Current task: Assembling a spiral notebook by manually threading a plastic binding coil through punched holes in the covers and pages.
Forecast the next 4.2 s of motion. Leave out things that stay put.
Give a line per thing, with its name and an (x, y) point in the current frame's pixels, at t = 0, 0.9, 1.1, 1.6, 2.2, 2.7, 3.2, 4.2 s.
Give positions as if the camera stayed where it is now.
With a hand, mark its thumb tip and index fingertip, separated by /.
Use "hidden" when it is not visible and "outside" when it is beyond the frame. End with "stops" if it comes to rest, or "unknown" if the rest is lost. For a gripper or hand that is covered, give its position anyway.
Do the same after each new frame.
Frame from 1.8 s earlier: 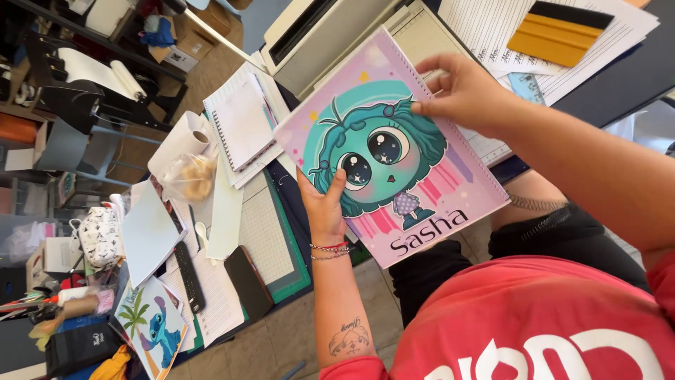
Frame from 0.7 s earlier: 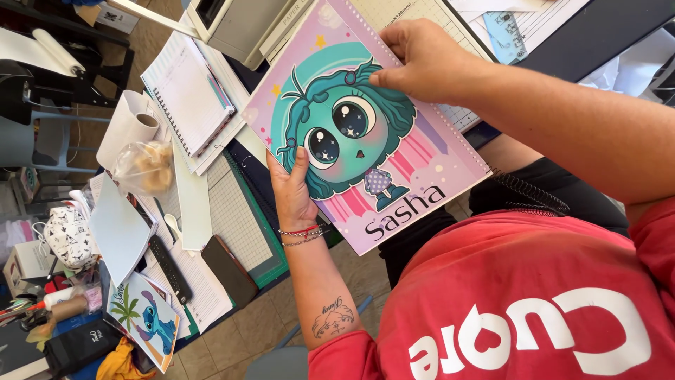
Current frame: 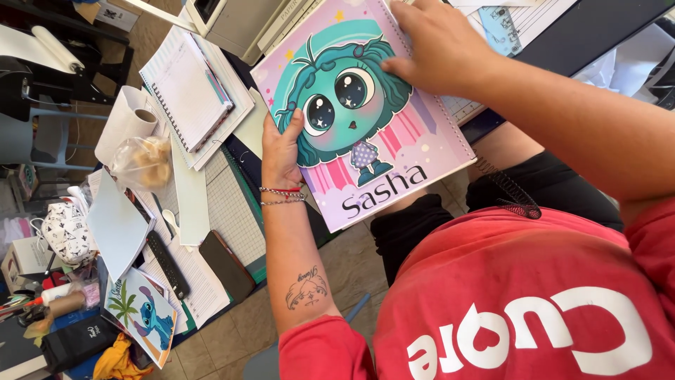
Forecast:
black plastic binding coil: (508, 188) (508, 188) (508, 188) (508, 188) (517, 221) (494, 217) (495, 190) (521, 230)
left hand: (299, 110)/(287, 97) (334, 184)/(315, 159) (336, 194)/(315, 171) (338, 191)/(309, 172) (332, 196)/(301, 182) (456, 182)/(466, 160) (452, 178)/(462, 161) (452, 177)/(460, 161)
right hand: (385, 65)/(398, 25) (462, 168)/(461, 136) (464, 166)/(462, 132) (463, 163)/(466, 130) (495, 146)/(476, 140) (497, 144)/(484, 158) (496, 144)/(492, 163) (504, 158)/(496, 161)

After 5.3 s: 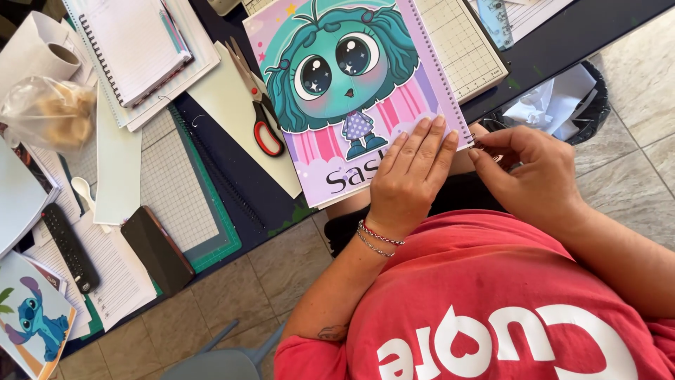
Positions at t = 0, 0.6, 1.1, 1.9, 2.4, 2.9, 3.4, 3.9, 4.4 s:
purple Sasha notebook covers and pages: (352, 82) (353, 82) (351, 80) (347, 78) (341, 119) (341, 132) (336, 135) (342, 140) (345, 142)
black plastic binding coil: (504, 160) (466, 185) (477, 159) (467, 178) (391, 230) (387, 232) (399, 218) (404, 229) (402, 227)
left hand: (442, 152)/(456, 134) (441, 154)/(457, 134) (494, 191)/(467, 174) (464, 182)/(478, 170) (406, 223)/(387, 210) (400, 223)/(391, 213) (408, 220)/(396, 210) (385, 199)/(396, 196) (383, 199)/(398, 197)
right hand: (478, 149)/(481, 139) (476, 130)/(469, 133) (479, 135)/(476, 132) (471, 122)/(452, 121) (405, 178)/(400, 174) (409, 201)/(403, 193) (410, 196)/(405, 196) (407, 193)/(404, 193) (407, 198)/(402, 187)

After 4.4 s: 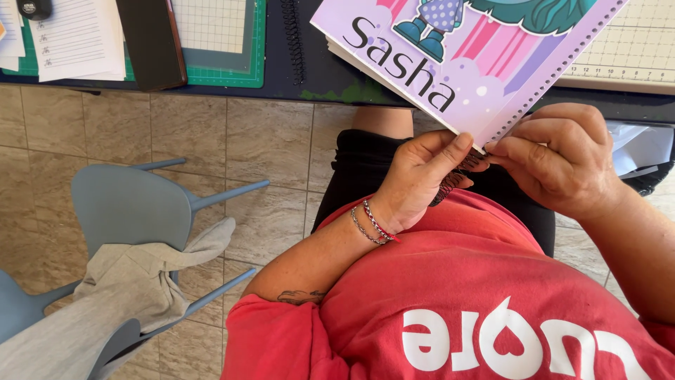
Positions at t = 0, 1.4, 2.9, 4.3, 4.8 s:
left hand: (467, 140)/(478, 148) (478, 161)/(485, 157) (478, 135)/(474, 129) (475, 130)/(471, 122) (473, 133)/(473, 118)
right hand: (492, 157)/(496, 141) (487, 152)/(497, 137) (498, 143)/(502, 147) (506, 139)/(498, 143) (519, 137)/(503, 145)

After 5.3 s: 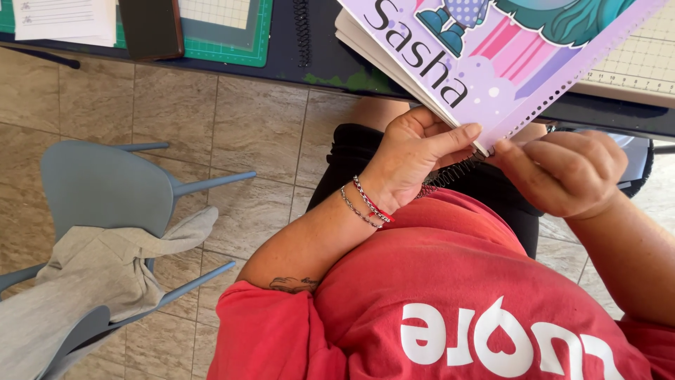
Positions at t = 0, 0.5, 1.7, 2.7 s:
left hand: (474, 132)/(469, 114) (476, 129)/(470, 112) (481, 136)/(479, 115) (384, 28)/(375, 20)
right hand: (512, 126)/(497, 143) (499, 141)/(498, 150) (496, 140)/(497, 147) (496, 146)/(501, 151)

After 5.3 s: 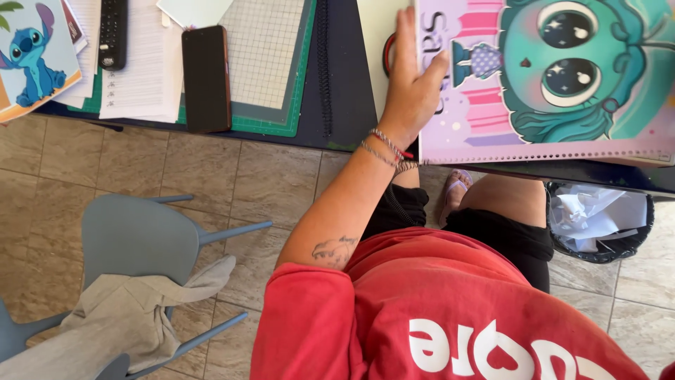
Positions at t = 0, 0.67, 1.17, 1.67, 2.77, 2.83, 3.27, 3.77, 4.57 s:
purple Sasha notebook covers and pages: (548, 65) (571, 62) (565, 60) (539, 86) (482, 115) (480, 109) (533, 27) outside (630, 31)
black plastic binding coil: (403, 169) (403, 169) (403, 169) hidden hidden hidden hidden outside outside
left hand: (444, 55)/(412, 7) (449, 11)/outside (484, 22)/outside (452, 161)/(437, 105) (460, 115)/(462, 106) (470, 110)/(461, 92) (518, 12)/(478, 17) outside outside

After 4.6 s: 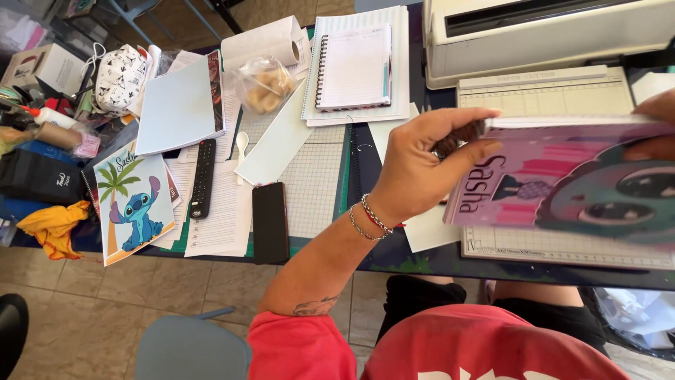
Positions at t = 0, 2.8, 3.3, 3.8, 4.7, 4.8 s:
purple Sasha notebook covers and pages: (585, 179) (584, 177) (578, 179) (583, 180) (602, 182) (607, 182)
black plastic binding coil: (456, 139) (475, 142) (472, 144) (473, 139) (490, 137) (488, 137)
left hand: (495, 151)/(495, 117) (516, 159)/(510, 146) (516, 163)/(504, 149) (511, 161)/(504, 134) (510, 157)/(514, 115) (512, 158)/(514, 121)

